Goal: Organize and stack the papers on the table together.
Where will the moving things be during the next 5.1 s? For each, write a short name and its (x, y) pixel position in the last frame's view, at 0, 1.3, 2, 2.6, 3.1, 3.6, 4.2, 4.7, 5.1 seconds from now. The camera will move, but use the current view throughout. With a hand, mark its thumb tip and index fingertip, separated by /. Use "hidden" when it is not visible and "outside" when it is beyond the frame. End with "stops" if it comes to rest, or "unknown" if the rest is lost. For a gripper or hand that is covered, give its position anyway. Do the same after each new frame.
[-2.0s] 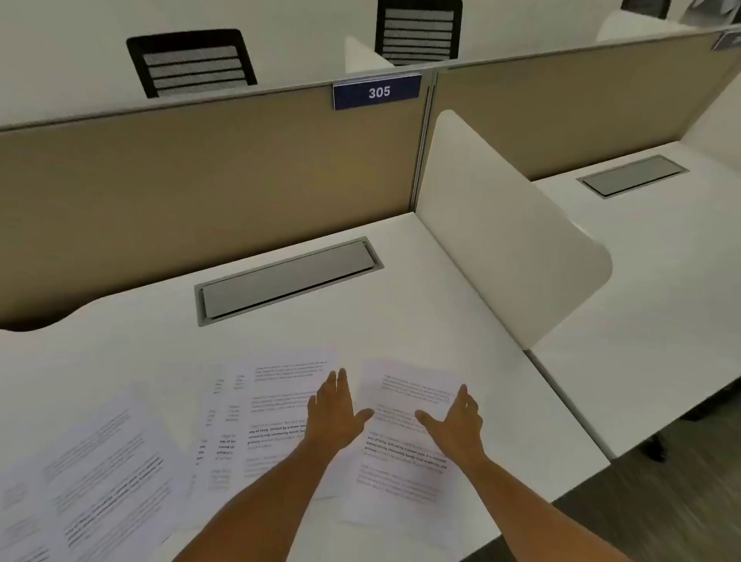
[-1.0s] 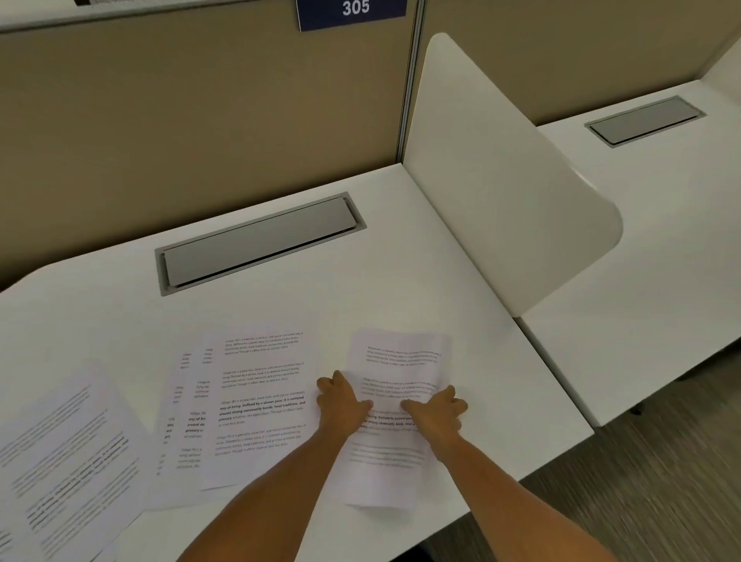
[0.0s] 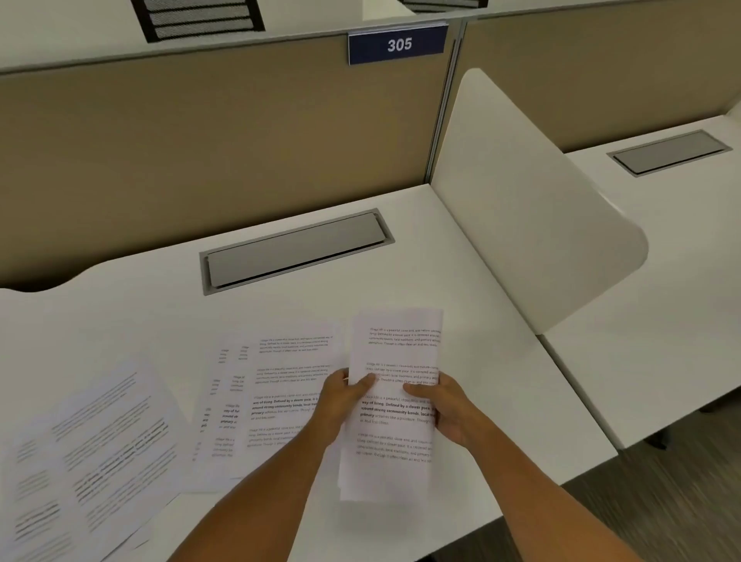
stack of printed white papers: (393, 406) (282, 404) (281, 412) (277, 415) (273, 409) (258, 403) (255, 413) (260, 418) (260, 418)
printed white sheets: (269, 400) (269, 400) (269, 400) (206, 364) (204, 360) hidden hidden hidden hidden
left hand: (377, 374)/(372, 373) (250, 379)/(231, 373) (251, 391)/(229, 393) (254, 391)/(225, 388) (248, 389)/(240, 371) (229, 389)/(224, 373) (218, 395)/(210, 381) (230, 398)/(215, 390) (234, 399)/(212, 390)
right hand: (399, 391)/(400, 373) (316, 387)/(332, 384) (300, 399)/(331, 384) (301, 405)/(325, 391) (294, 396)/(334, 382) (288, 381)/(314, 377) (281, 394)/(306, 389) (278, 405)/(305, 382) (290, 403)/(303, 383)

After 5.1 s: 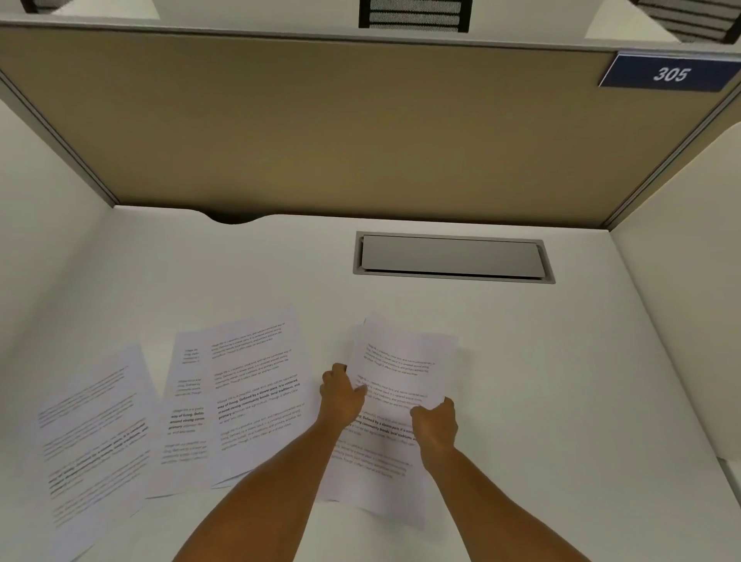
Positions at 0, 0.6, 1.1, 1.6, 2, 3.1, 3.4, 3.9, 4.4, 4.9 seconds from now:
stack of printed white papers: (388, 417) (359, 411) (314, 435) (257, 435) (244, 423) (246, 415) (249, 413) (244, 417) (241, 419) (226, 418)
left hand: (365, 386)/(345, 368) (330, 387)/(325, 380) (264, 421)/(263, 419) (204, 429)/(196, 433) (203, 402)/(196, 399) (222, 395)/(181, 381) (228, 395)/(188, 381) (220, 395)/(185, 386) (205, 395)/(196, 386) (190, 390)/(180, 373)
right hand: (417, 414)/(431, 399) (393, 405)/(397, 389) (350, 411)/(353, 399) (293, 408)/(296, 404) (270, 395)/(281, 387) (272, 399)/(309, 363) (271, 395)/(310, 366) (272, 397)/(296, 382) (275, 402)/(289, 395) (264, 396)/(268, 379)

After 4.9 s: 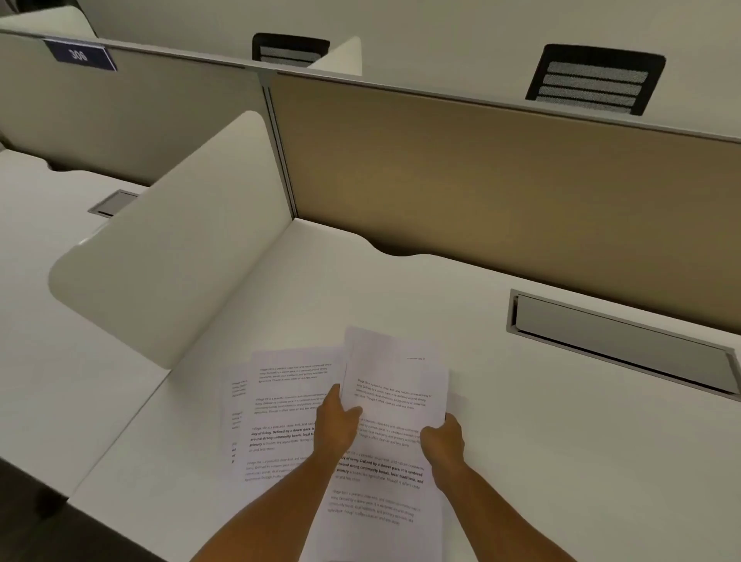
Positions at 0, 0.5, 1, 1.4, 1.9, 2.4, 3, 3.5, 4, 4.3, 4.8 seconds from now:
stack of printed white papers: (386, 446) (354, 433) (317, 441) (303, 451) (370, 437) (382, 440) (368, 431) (353, 423) (292, 427) (280, 446) (282, 453)
left hand: (360, 407)/(349, 388) (325, 396)/(319, 373) (281, 410)/(273, 390) (271, 420)/(263, 405) (345, 400)/(345, 388) (361, 400)/(361, 389) (343, 392)/(346, 381) (317, 369)/(322, 377) (257, 407)/(245, 401) (240, 412)/(235, 407) (241, 420)/(229, 416)
right hand: (426, 436)/(425, 419) (386, 405)/(393, 399) (350, 421)/(359, 404) (339, 429)/(337, 411) (406, 441)/(419, 434) (412, 434)/(433, 429) (392, 407)/(398, 391) (363, 396)/(364, 371) (322, 407)/(322, 388) (309, 415)/(308, 399) (305, 414)/(320, 395)

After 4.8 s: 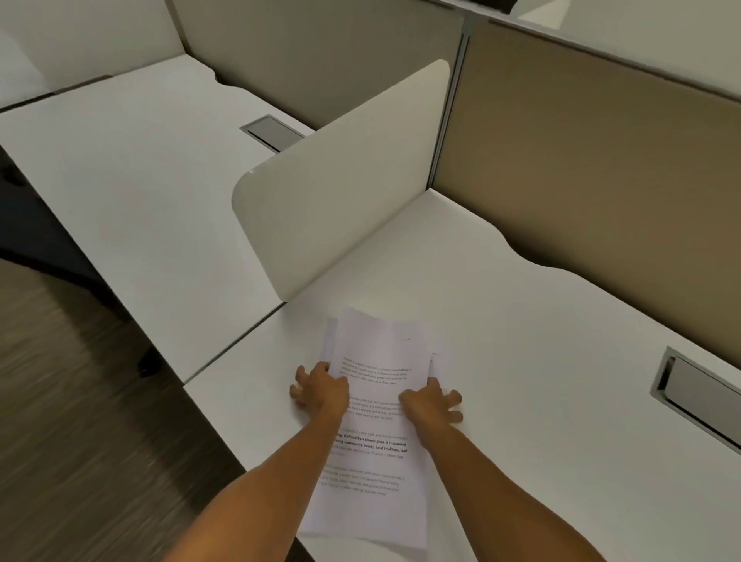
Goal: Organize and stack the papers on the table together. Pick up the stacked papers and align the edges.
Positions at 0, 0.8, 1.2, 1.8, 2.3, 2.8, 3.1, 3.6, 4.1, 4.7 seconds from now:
stack of printed white papers: (373, 426) (359, 417) (375, 413) (577, 437) (715, 525) (720, 531) (715, 544) (735, 551) outside outside
left hand: (342, 378)/(330, 368) (334, 383)/(322, 366) (350, 370)/(343, 363) (538, 411)/(520, 381) (673, 482)/(650, 448) (678, 510)/(661, 468) (662, 513)/(642, 472) (685, 524)/(669, 474) (687, 536)/(690, 505) (706, 530)/(691, 490)
right hand: (407, 399)/(422, 384) (382, 391)/(414, 369) (402, 398)/(414, 380) (639, 461)/(644, 441) outside outside outside outside outside outside

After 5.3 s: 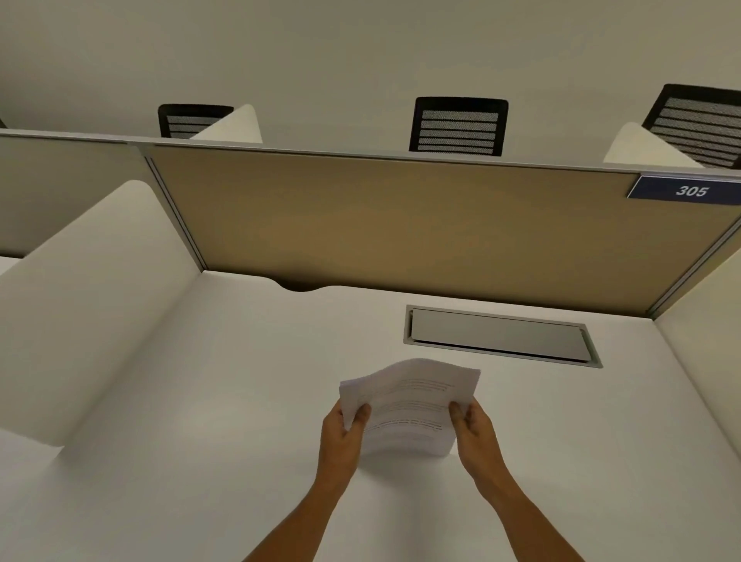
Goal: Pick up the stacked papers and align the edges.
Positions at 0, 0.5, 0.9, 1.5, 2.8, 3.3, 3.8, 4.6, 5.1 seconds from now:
stack of printed white papers: (408, 407) (406, 406) (405, 404) (407, 410) (399, 455) (399, 453) (400, 460) stops
left hand: (365, 402)/(364, 389) (355, 402)/(357, 383) (359, 419)/(360, 399) (331, 367)/(332, 356) (341, 445)/(342, 440) (339, 454)/(339, 441) (338, 462)/(340, 446) (341, 462)/(345, 445) (337, 469)/(341, 453)
right hand: (452, 403)/(443, 391) (457, 399)/(446, 388) (448, 407)/(441, 392) (437, 373)/(428, 379) (463, 451)/(453, 441) (460, 456)/(456, 442) (464, 464)/(457, 452) (471, 466)/(464, 453) (474, 473)/(467, 458)

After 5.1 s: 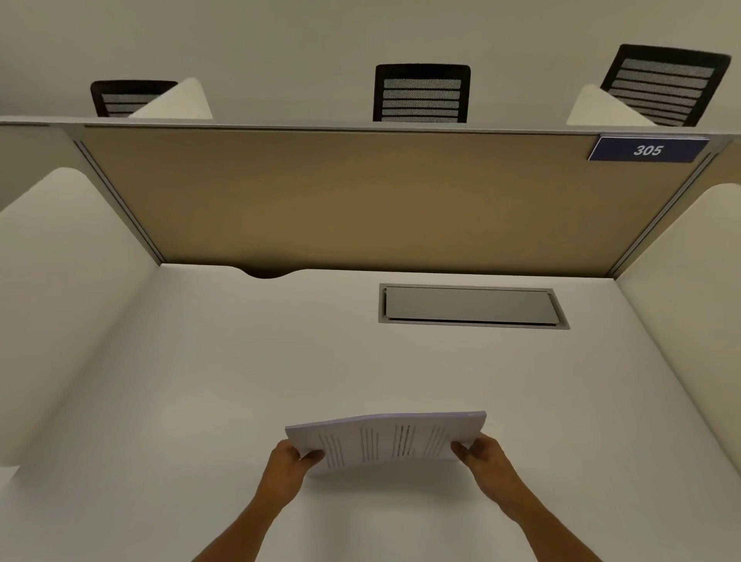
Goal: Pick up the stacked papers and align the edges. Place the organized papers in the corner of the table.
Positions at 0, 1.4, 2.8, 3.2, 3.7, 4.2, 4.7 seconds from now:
stack of printed white papers: (386, 439) (346, 409) (293, 441) (244, 418) (205, 373) (185, 347) (176, 326)
left hand: (318, 455)/(321, 439) (319, 362)/(313, 366) (239, 427)/(236, 413) (193, 398)/(191, 381) (161, 363)/(161, 350) (150, 333)/(142, 317) (142, 315)/(139, 299)
right hand: (453, 443)/(445, 430) (381, 389)/(372, 387) (333, 399)/(348, 370) (298, 390)/(289, 370) (253, 350)/(251, 333) (220, 331)/(236, 305) (202, 315)/(220, 293)

